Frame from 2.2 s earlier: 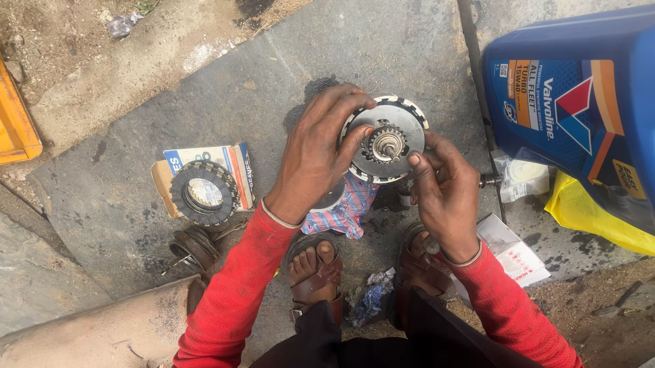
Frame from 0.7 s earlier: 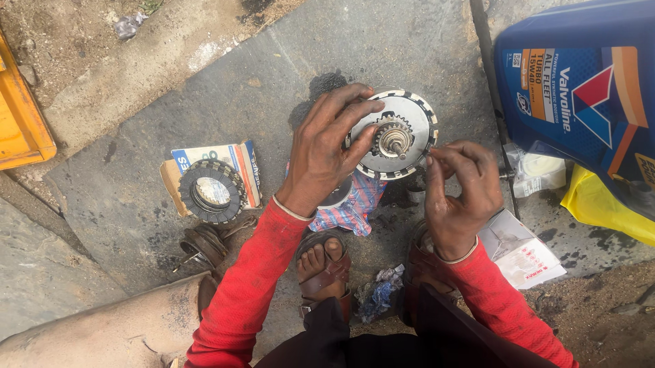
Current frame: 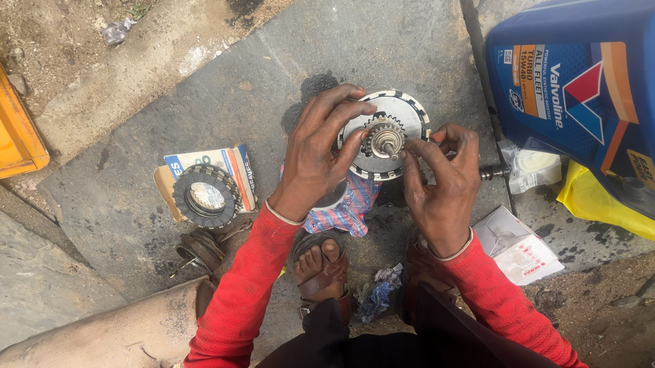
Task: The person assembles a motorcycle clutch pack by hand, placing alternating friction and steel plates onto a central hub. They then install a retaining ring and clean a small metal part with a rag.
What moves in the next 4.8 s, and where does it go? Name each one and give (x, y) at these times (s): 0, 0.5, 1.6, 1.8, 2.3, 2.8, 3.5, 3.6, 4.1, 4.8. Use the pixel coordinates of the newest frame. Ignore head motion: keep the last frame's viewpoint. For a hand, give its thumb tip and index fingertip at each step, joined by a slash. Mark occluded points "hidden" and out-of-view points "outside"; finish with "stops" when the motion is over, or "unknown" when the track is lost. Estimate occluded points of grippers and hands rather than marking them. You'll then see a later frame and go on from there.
black friction clutch plate: (205, 195) (205, 195) (205, 195) (205, 195) (205, 195) (205, 195) (205, 195) (205, 195) (223, 177) (216, 182)
left hand: (368, 135)/(372, 106) (363, 136)/(377, 114) (349, 141)/(349, 105) (353, 140)/(353, 102) (352, 138)/(351, 100) (354, 136)/(351, 98) (181, 167)/(151, 142) (179, 180)/(147, 161) (216, 172)/(195, 163) (200, 174)/(184, 170)
right hand: (407, 156)/(409, 142) (410, 154)/(414, 141) (402, 170)/(380, 127) (409, 160)/(377, 127) (402, 157)/(372, 125) (402, 153)/(370, 122) (462, 164)/(463, 146) (453, 168)/(455, 153) (428, 190)/(421, 174) (408, 195)/(400, 179)

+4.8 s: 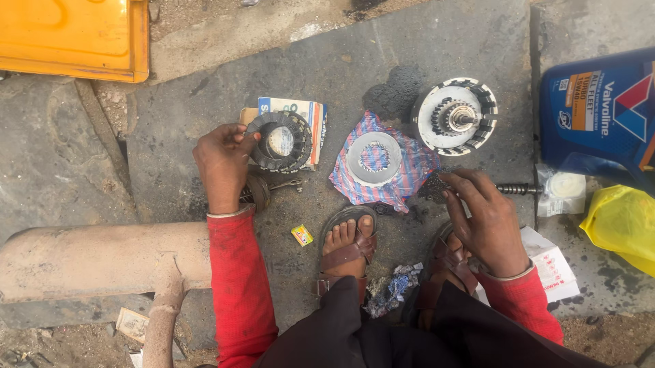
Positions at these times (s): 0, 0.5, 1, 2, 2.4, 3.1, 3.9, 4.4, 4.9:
black friction clutch plate: (278, 141) (273, 141) (274, 139) (459, 113) (448, 120) stops
left hand: (257, 138)/(243, 130) (248, 139)/(239, 135) (254, 141)/(239, 134) (467, 85)/(461, 64) (422, 106)/(422, 95) (426, 96)/(424, 89) (420, 96)/(418, 92) stops
right hand: (446, 194)/(444, 176) (442, 196)/(440, 177) (447, 197)/(447, 180) (486, 115)/(489, 110) (476, 122)/(476, 118) (479, 115)/(483, 115) (478, 115)/(485, 115) stops

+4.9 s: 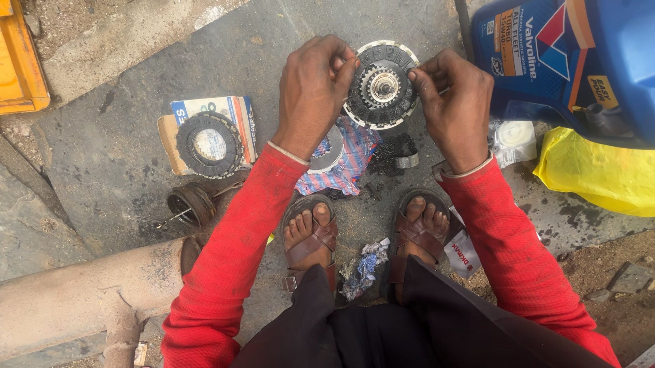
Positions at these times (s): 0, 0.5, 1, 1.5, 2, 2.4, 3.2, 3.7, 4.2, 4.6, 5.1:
toothed steel clutch plate: (324, 148) (324, 148) (318, 143) (317, 135) (314, 143) (325, 149) (354, 209) (367, 185) (364, 166) (390, 127) (384, 104)
left hand: (353, 61)/(347, 62) (247, 62)/(236, 51) (311, 132)/(295, 121) (307, 124)/(296, 117) (296, 133)/(289, 131) (302, 137)/(299, 132) (339, 232)/(347, 253) (334, 205)/(341, 216) (325, 170)/(356, 172) (361, 136)/(378, 137) (355, 91)/(358, 75)
right hand: (413, 70)/(422, 76) (475, 82)/(474, 83) (355, 173)/(353, 165) (374, 164)/(373, 156) (377, 161)/(377, 155) (362, 154)/(365, 130) (382, 181)/(361, 169) (408, 165)/(393, 152) (386, 197)/(383, 186) (428, 136)/(430, 105) (409, 123)/(409, 106)

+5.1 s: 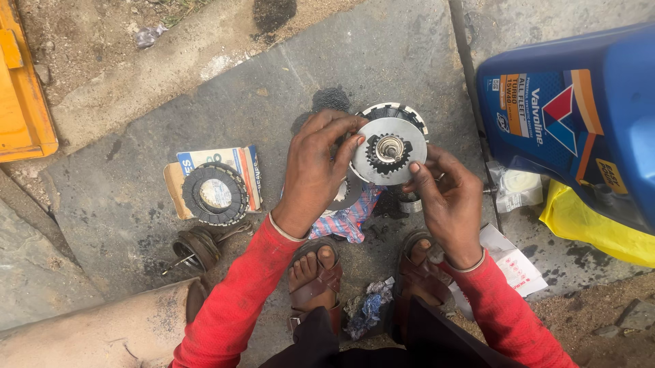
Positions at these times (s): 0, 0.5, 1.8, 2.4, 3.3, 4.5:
toothed steel clutch plate: (389, 151) (387, 151) (387, 145) (384, 140) stops
black friction clutch plate: (215, 193) (215, 193) (215, 193) (215, 193) (215, 193) (227, 181)
left hand: (360, 138)/(363, 122) (364, 136)/(367, 117) (373, 127)/(365, 104) (372, 129)/(365, 99) (214, 162)/(192, 146) (200, 165)/(209, 157)
right hand: (414, 166)/(414, 148) (407, 173)/(408, 168) (412, 159)/(426, 144) (408, 147)/(429, 133) (420, 184)/(427, 177) (390, 198)/(385, 187)

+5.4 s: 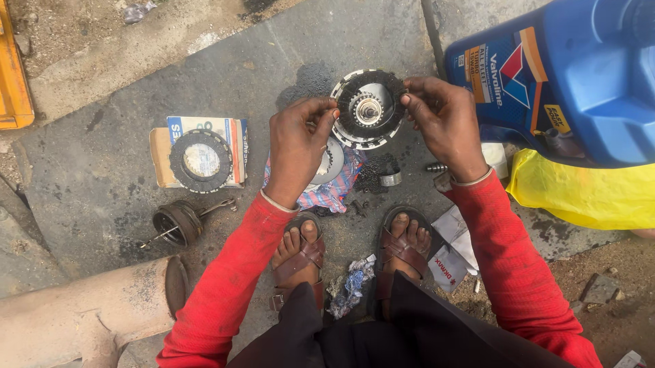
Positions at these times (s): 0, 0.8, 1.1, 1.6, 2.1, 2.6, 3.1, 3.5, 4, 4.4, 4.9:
left hand: (336, 110)/(335, 103) (327, 113)/(325, 101) (331, 112)/(330, 103) (327, 111)/(329, 100) (329, 110)/(328, 97) (328, 108)/(327, 100) (335, 114)/(327, 109) (341, 120)/(342, 105) (343, 127)/(342, 100) (238, 140)/(221, 122) (308, 162)/(295, 144)
right hand: (404, 99)/(404, 86) (395, 100)/(393, 87) (398, 100)/(398, 87) (397, 100)/(397, 85) (395, 100)/(396, 88) (396, 98)/(394, 87) (393, 99)/(395, 86) (395, 97)/(397, 91) (395, 95)/(402, 93) (433, 136)/(435, 134) (334, 160)/(354, 145)

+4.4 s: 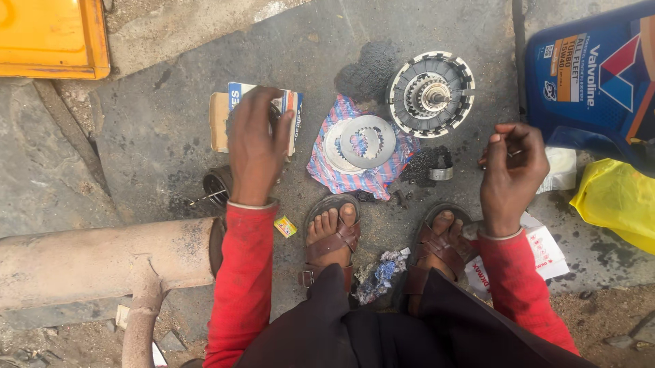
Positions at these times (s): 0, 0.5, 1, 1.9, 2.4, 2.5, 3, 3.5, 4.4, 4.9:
toothed steel clutch plate: (366, 141) (370, 141) (380, 160) (415, 109) (418, 117) (418, 117) (421, 114) stops
left hand: (290, 114)/(277, 93) (354, 145)/(344, 125) (345, 145)/(346, 142) (395, 90)/(394, 70) (403, 104)/(403, 78) (405, 103)/(406, 75) (407, 101)/(412, 74) (409, 103)/(411, 76) (410, 103)/(412, 72) (250, 100)/(236, 78)
right hand: (494, 134)/(497, 132) (381, 146)/(404, 134) (405, 163)/(401, 160) (442, 126)/(439, 126) (435, 143)/(443, 133) (436, 142)/(451, 129) (441, 137)/(453, 127) (444, 132)/(458, 124) (445, 134)/(479, 123) (478, 143)/(496, 137)

